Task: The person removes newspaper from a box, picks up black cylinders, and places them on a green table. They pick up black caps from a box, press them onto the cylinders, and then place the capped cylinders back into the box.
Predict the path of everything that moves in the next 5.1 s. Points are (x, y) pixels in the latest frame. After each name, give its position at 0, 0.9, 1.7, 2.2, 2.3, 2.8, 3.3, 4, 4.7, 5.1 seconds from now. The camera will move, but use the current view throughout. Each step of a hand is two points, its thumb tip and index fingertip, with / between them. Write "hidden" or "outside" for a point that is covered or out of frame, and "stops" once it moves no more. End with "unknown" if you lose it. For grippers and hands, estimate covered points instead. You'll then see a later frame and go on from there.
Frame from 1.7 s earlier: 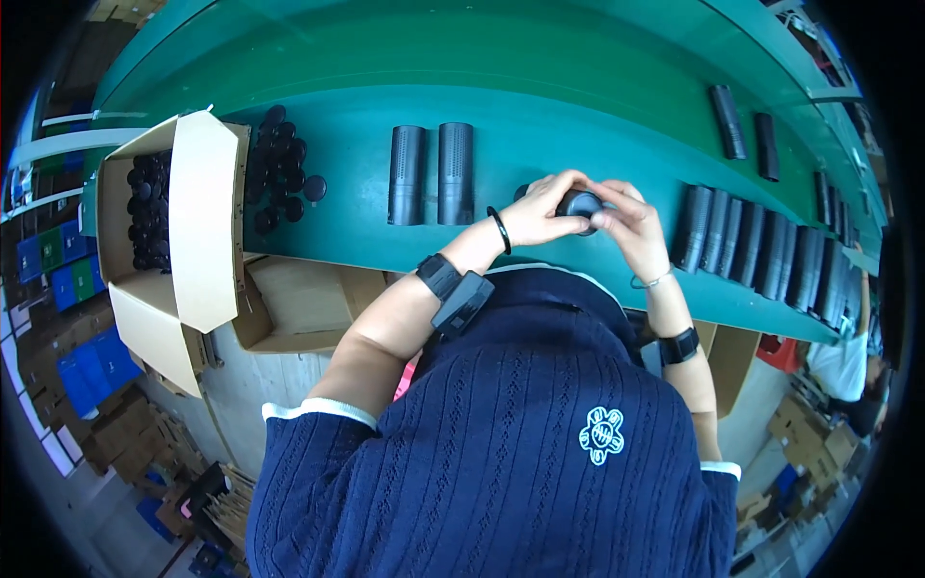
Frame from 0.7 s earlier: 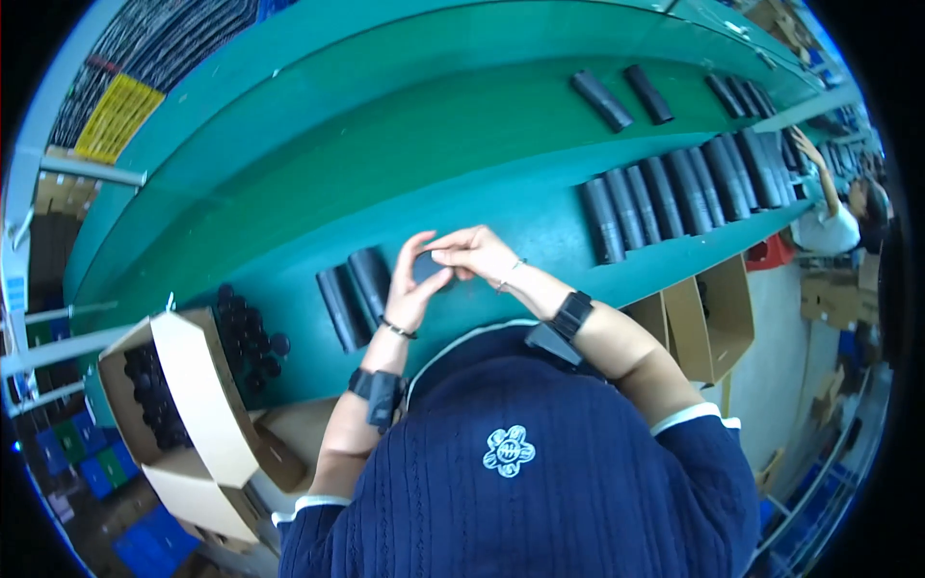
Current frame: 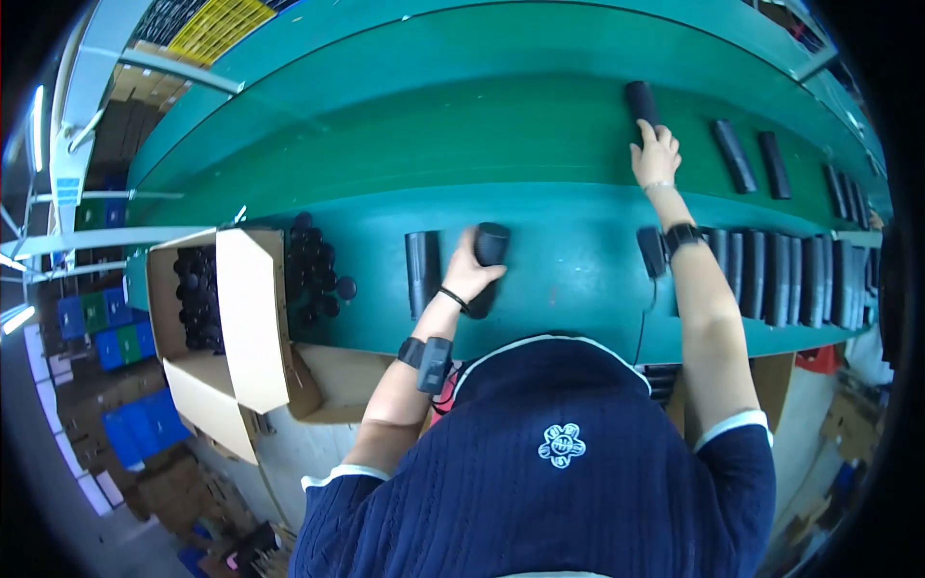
black cylinder: (642, 108) (683, 131) (683, 131) (683, 131) (683, 131) (683, 131) (683, 131) hidden hidden hidden
black cylinder: (488, 263) (525, 210) (596, 118) (596, 118) (596, 118) (596, 118) (596, 118) hidden hidden hidden
black cylinder: (423, 272) (423, 272) (500, 297) (497, 288) (485, 240) (497, 107) (640, 231) hidden hidden hidden
bunch of black perforated cylinders: hidden hidden hidden hidden hidden (649, 359) (649, 359) (630, 336) (636, 353) (670, 369)
left hand: (506, 269)/(470, 224) (469, 227)/(450, 207) (500, 323)/(508, 274) (504, 313)/(503, 258) (498, 250)/(491, 222) (509, 108)/(480, 94) (646, 417)/(645, 415) (631, 316)/(632, 297) (637, 344)/(628, 339) (670, 354)/(662, 354)
right hand: (636, 154)/(641, 132) (535, 251)/(548, 200) (513, 290)/(508, 268) (522, 287)/(524, 267) (535, 274)/(535, 254) (570, 464)/(571, 460) (589, 461)/(587, 458) (618, 346)/(623, 357) (625, 359)/(625, 352) (662, 375)/(660, 369)

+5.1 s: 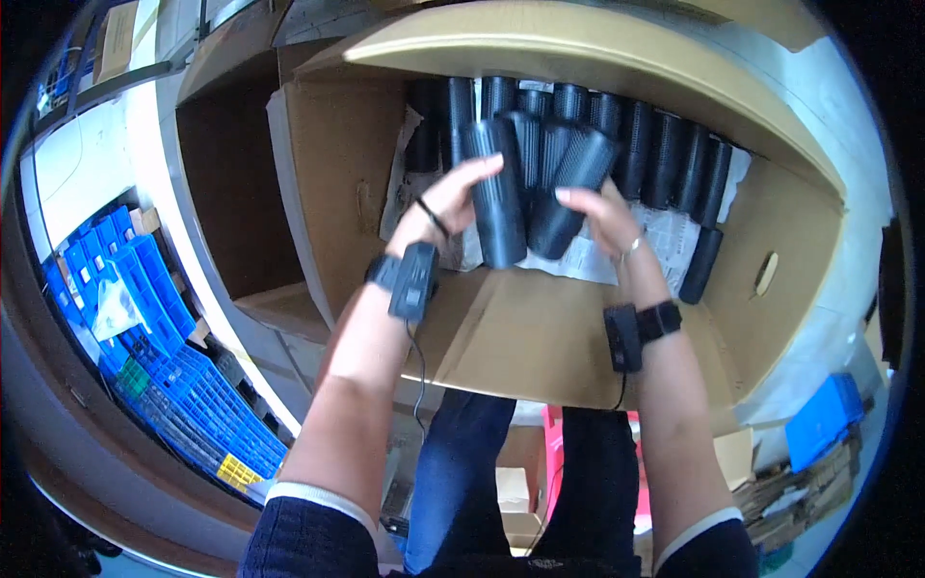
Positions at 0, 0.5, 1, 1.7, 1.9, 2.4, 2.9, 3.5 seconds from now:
bunch of black perforated cylinders: (535, 185) (523, 136) (517, 141) (515, 143) (510, 141) (507, 155) (510, 189) (551, 360)
left hand: (498, 161)/(511, 164) (483, 116)/(451, 109) (441, 115)/(467, 119) (450, 124)/(475, 132) (439, 127)/(469, 130) (452, 136)/(476, 139) (499, 175)/(516, 174) (566, 341)/(577, 288)
right hand: (560, 195)/(557, 168) (546, 135)/(558, 122) (560, 139)/(569, 124) (587, 123)/(576, 130) (592, 121)/(575, 132) (585, 135)/(570, 144) (618, 176)/(579, 167) (676, 300)/(623, 259)

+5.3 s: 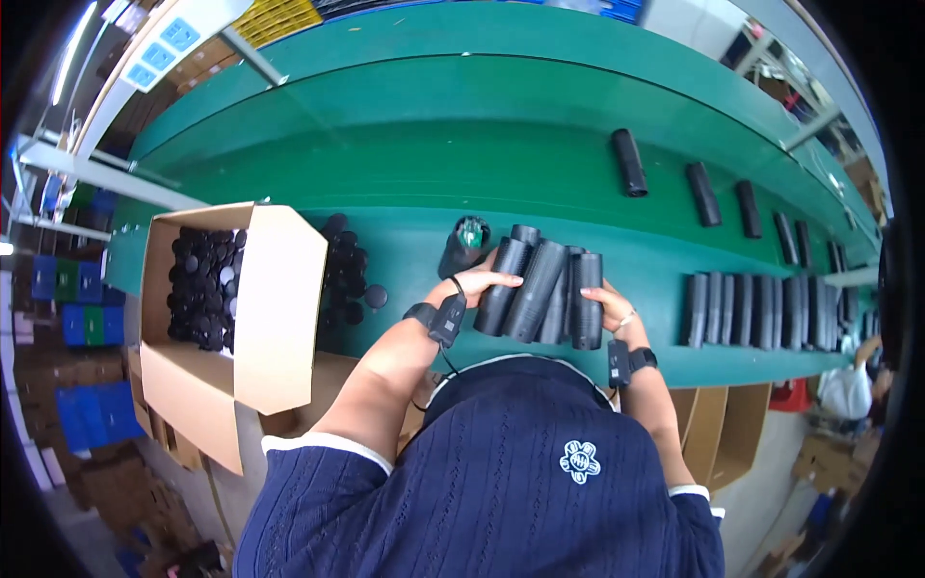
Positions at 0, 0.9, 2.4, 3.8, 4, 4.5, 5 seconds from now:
bunch of black perforated cylinders: (542, 289) (559, 299) stops
black cylinder: hidden (497, 268) (594, 281) (584, 182) stops
black cylinder: hidden (458, 280) (458, 280) (496, 265) (506, 280) (492, 273) (476, 295)
black cylinder: hidden (441, 191) (418, 238) stops
left hand: (521, 282)/(517, 250) (449, 220)/(421, 209) (597, 304)/(601, 242) (501, 291)/(490, 246) (510, 301)/(503, 259) (502, 281)/(486, 256) (483, 290)/(486, 271)
right hand: (583, 293)/(580, 265) (593, 276)/(611, 255) (637, 279)/(627, 250) (540, 231)/(530, 229) (523, 268)/(509, 258) (512, 261)/(502, 259) (496, 281)/(484, 267)

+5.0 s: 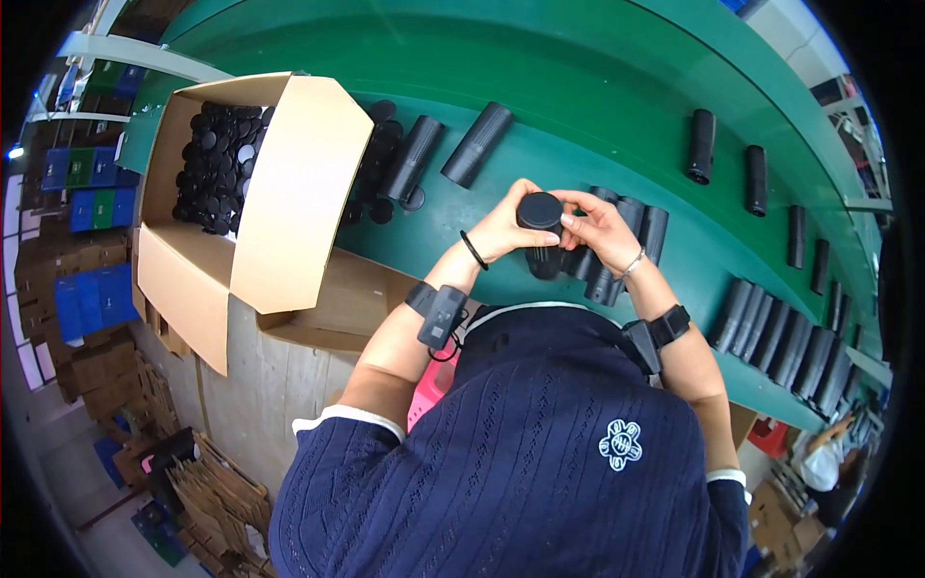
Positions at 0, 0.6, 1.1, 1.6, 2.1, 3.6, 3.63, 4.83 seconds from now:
black cylinder: (541, 224) (543, 208) (546, 222) (546, 226) (540, 214) (552, 193) (559, 186) (614, 85)
black cylinder: (477, 143) (477, 143) (477, 143) (477, 143) (477, 143) (477, 143) (477, 143) (553, 222)
left hand: (548, 221)/(552, 201) (558, 218)/(549, 182) (568, 246)/(556, 211) (567, 254)/(560, 203) (557, 235)/(551, 190) (565, 223)/(555, 180) (563, 208)/(552, 164) (561, 239)/(559, 195)
right hand: (564, 215)/(551, 195) (561, 202)/(551, 184) (572, 235)/(560, 201) (569, 227)/(562, 199) (560, 222)/(552, 187) (553, 253)/(562, 193) (555, 242)/(566, 184) (567, 217)/(556, 197)

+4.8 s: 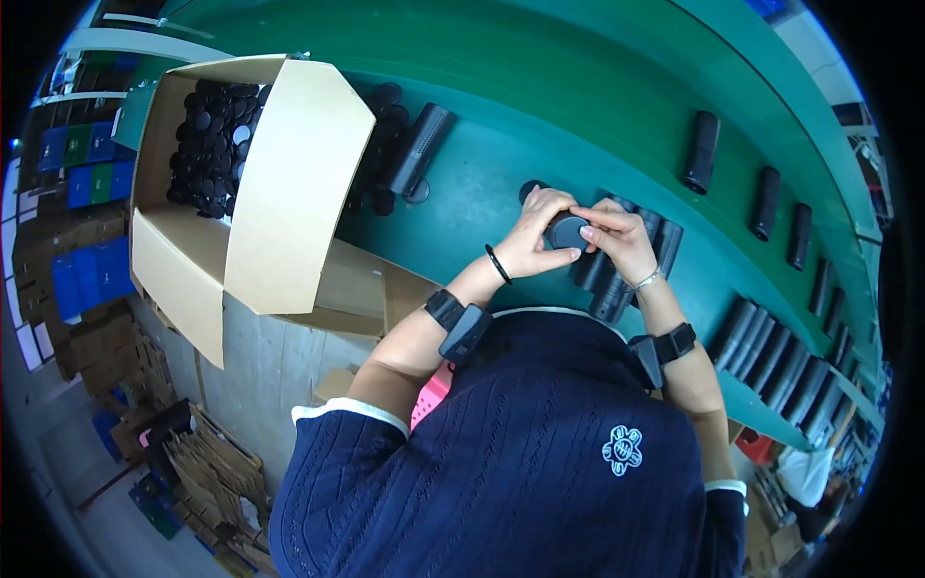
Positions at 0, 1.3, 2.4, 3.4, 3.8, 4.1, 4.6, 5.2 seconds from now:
black cylinder: (421, 149) (514, 165) (559, 210) (552, 221) (557, 217) (555, 199) (553, 219) (555, 211)
left hand: (575, 255)/(576, 208) (519, 190)/(511, 136) (565, 232)/(555, 184) (560, 246)/(552, 194) (566, 242)/(556, 192) (565, 226)/(556, 177) (561, 242)/(554, 190) (561, 235)/(549, 181)
right hand: (583, 232)/(574, 209) (610, 140)/(603, 127) (555, 232)/(564, 178) (549, 248)/(557, 190) (553, 244)/(561, 187) (555, 227)/(564, 171) (551, 242)/(559, 189) (548, 238)/(553, 179)

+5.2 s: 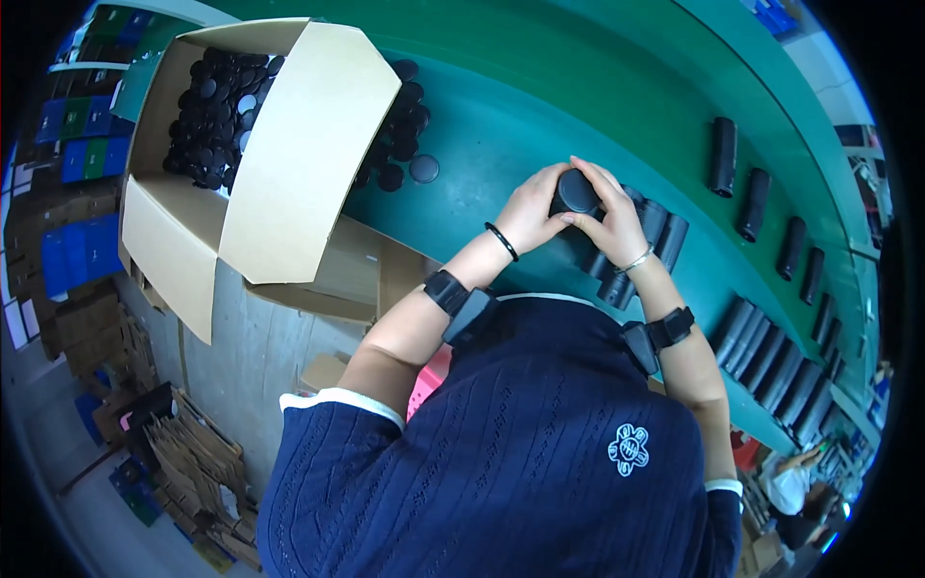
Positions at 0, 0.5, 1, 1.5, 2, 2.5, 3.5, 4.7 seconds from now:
black cylinder: (575, 194) (586, 193) (566, 202) (565, 204) (569, 197) (570, 205) (570, 217) (556, 211)
left hand: (577, 220)/(568, 165) (584, 216)/(579, 165) (572, 230)/(564, 175) (572, 229)/(562, 178) (577, 220)/(562, 181) (576, 232)/(571, 178) (571, 238)/(559, 189) (559, 238)/(551, 181)
right hand: (565, 221)/(575, 162) (584, 215)/(589, 158) (562, 232)/(570, 172) (563, 233)/(576, 178) (560, 223)/(579, 178) (569, 226)/(580, 177) (557, 239)/(572, 188) (548, 243)/(551, 180)

